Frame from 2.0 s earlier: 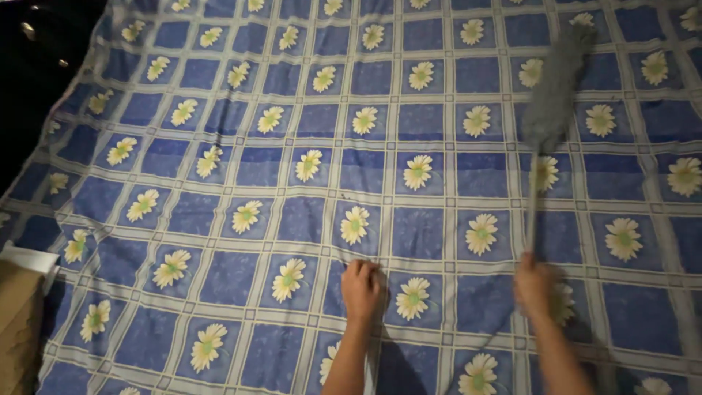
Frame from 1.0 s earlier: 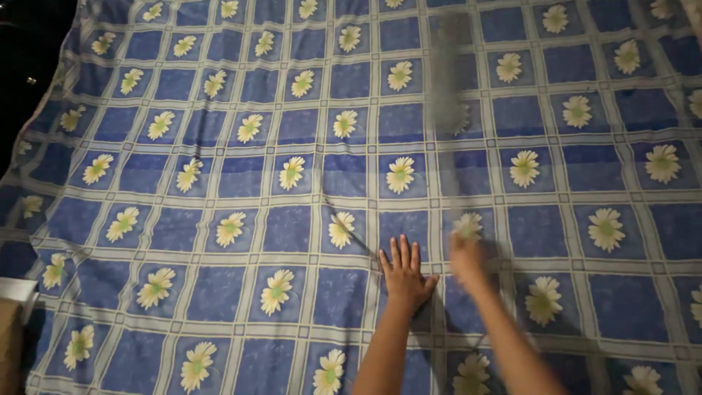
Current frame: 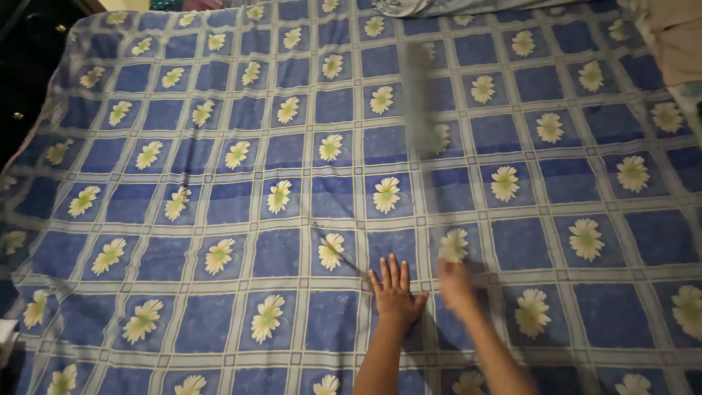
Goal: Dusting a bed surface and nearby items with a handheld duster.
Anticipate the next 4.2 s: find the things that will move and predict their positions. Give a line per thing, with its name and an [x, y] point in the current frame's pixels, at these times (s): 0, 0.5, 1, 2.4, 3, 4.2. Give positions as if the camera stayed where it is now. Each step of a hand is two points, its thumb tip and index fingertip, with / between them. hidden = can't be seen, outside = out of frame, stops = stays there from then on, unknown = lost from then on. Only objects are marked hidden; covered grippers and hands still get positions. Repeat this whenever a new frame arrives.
grey fluffy duster with metal handle: [424, 154] [426, 151] [436, 153] [324, 198] [564, 137] [481, 130]
right hand: [443, 258]/[443, 277] [470, 262]/[469, 275] [459, 257]/[458, 272] [417, 282]/[427, 290] [544, 236]/[534, 255] [513, 236]/[516, 249]

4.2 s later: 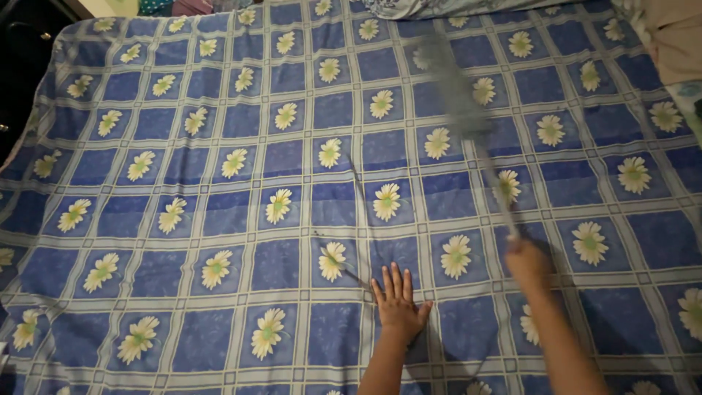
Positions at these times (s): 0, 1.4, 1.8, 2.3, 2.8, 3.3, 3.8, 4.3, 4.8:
grey fluffy duster with metal handle: [474, 134] [433, 161] [384, 203] [478, 173] [478, 169] [478, 170] [461, 167] [407, 162] [533, 147]
right hand: [509, 239]/[512, 251] [458, 290]/[455, 316] [449, 318]/[451, 339] [488, 287]/[486, 299] [486, 288]/[485, 297] [484, 287]/[484, 293] [474, 281]/[472, 305] [449, 263]/[451, 284] [510, 265]/[501, 284]

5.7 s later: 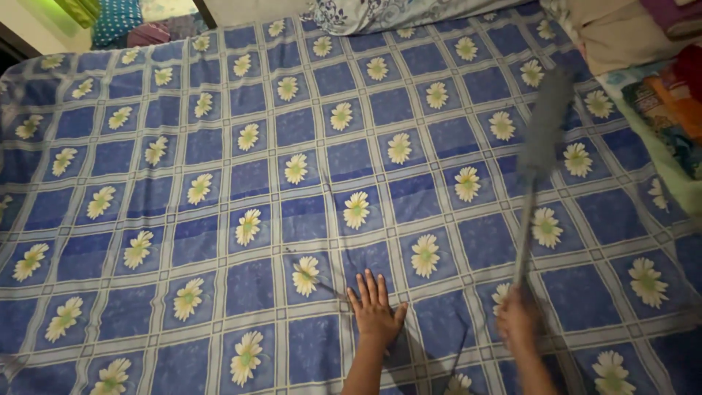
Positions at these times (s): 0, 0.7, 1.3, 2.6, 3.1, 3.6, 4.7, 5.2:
grey fluffy duster with metal handle: [533, 181] [406, 195] [323, 159] [270, 212] [433, 136] [324, 197] [351, 189] [447, 158]
right hand: [509, 287]/[501, 306] [462, 312]/[466, 329] [400, 273]/[404, 276] [377, 265]/[390, 262] [443, 236]/[441, 249] [398, 294]/[405, 304] [432, 289]/[442, 295] [445, 261]/[444, 282]

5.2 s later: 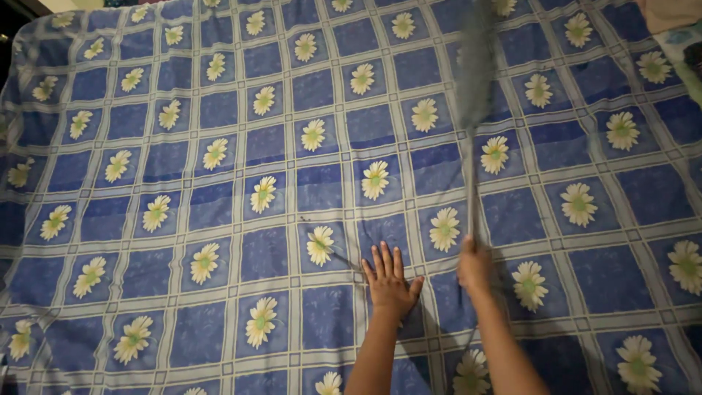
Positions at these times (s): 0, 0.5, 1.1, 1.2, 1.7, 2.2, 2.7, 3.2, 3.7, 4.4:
grey fluffy duster with metal handle: [471, 125] [313, 162] [522, 110] [467, 115] [464, 147] [406, 129] [484, 122] [342, 129] [456, 77] [301, 172]
right hand: [463, 234]/[461, 255] [398, 258]/[402, 278] [499, 225]/[484, 244] [468, 238]/[459, 259] [479, 270]/[474, 287] [442, 261]/[440, 279] [495, 237]/[493, 255] [408, 239]/[410, 247] [488, 173]/[487, 182] [398, 253]/[406, 253]

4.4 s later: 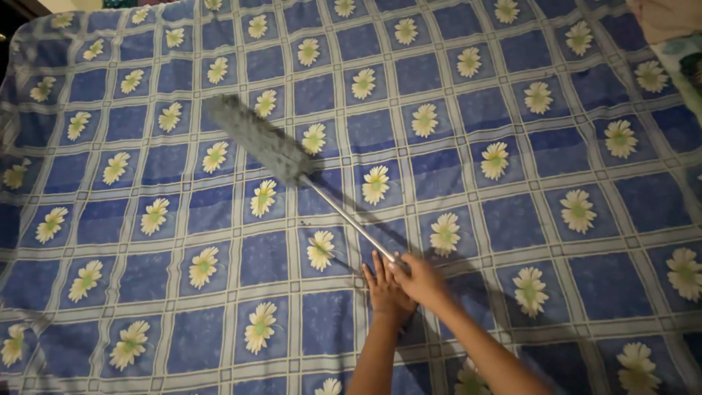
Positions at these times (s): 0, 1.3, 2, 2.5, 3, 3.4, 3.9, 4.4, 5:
grey fluffy duster with metal handle: [301, 178] [441, 163] [296, 365] [304, 203] [246, 359] [302, 227] [278, 281] [362, 233] [377, 213]
left hand: [418, 289]/[394, 255] [406, 295]/[386, 265] [292, 361]/[270, 356] outside [222, 366]/[179, 374] [221, 354]/[176, 360] [262, 312]/[222, 307] [319, 287]/[287, 271] [342, 271]/[319, 243]
right hand: [396, 262]/[404, 261] [496, 281]/[500, 297] [437, 371]/[453, 370] [382, 254]/[397, 261] [389, 329]/[406, 322] [370, 270]/[386, 275] [406, 309]/[421, 307] [448, 306]/[455, 309] [411, 325]/[412, 337]

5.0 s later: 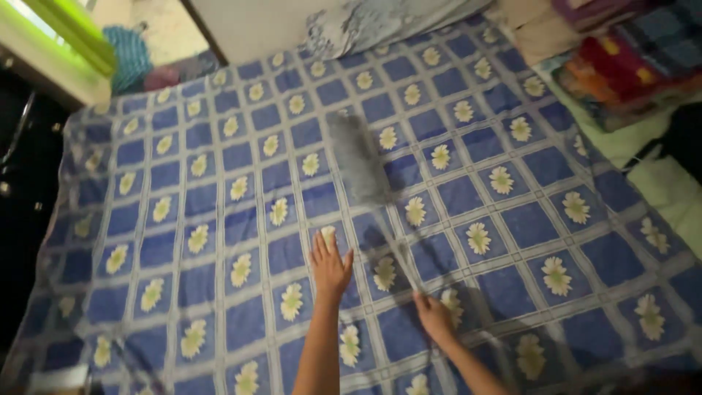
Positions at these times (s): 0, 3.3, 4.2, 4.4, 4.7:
grey fluffy duster with metal handle: [374, 204] [390, 188] [401, 193] [403, 198] [399, 201]
left hand: [352, 249]/[330, 230] [396, 258]/[378, 245] [402, 255]/[384, 241] stops
right hand: [418, 291]/[422, 304] [437, 265]/[443, 261] [441, 279]/[446, 275] [436, 272]/[442, 268] [439, 280]/[446, 276]

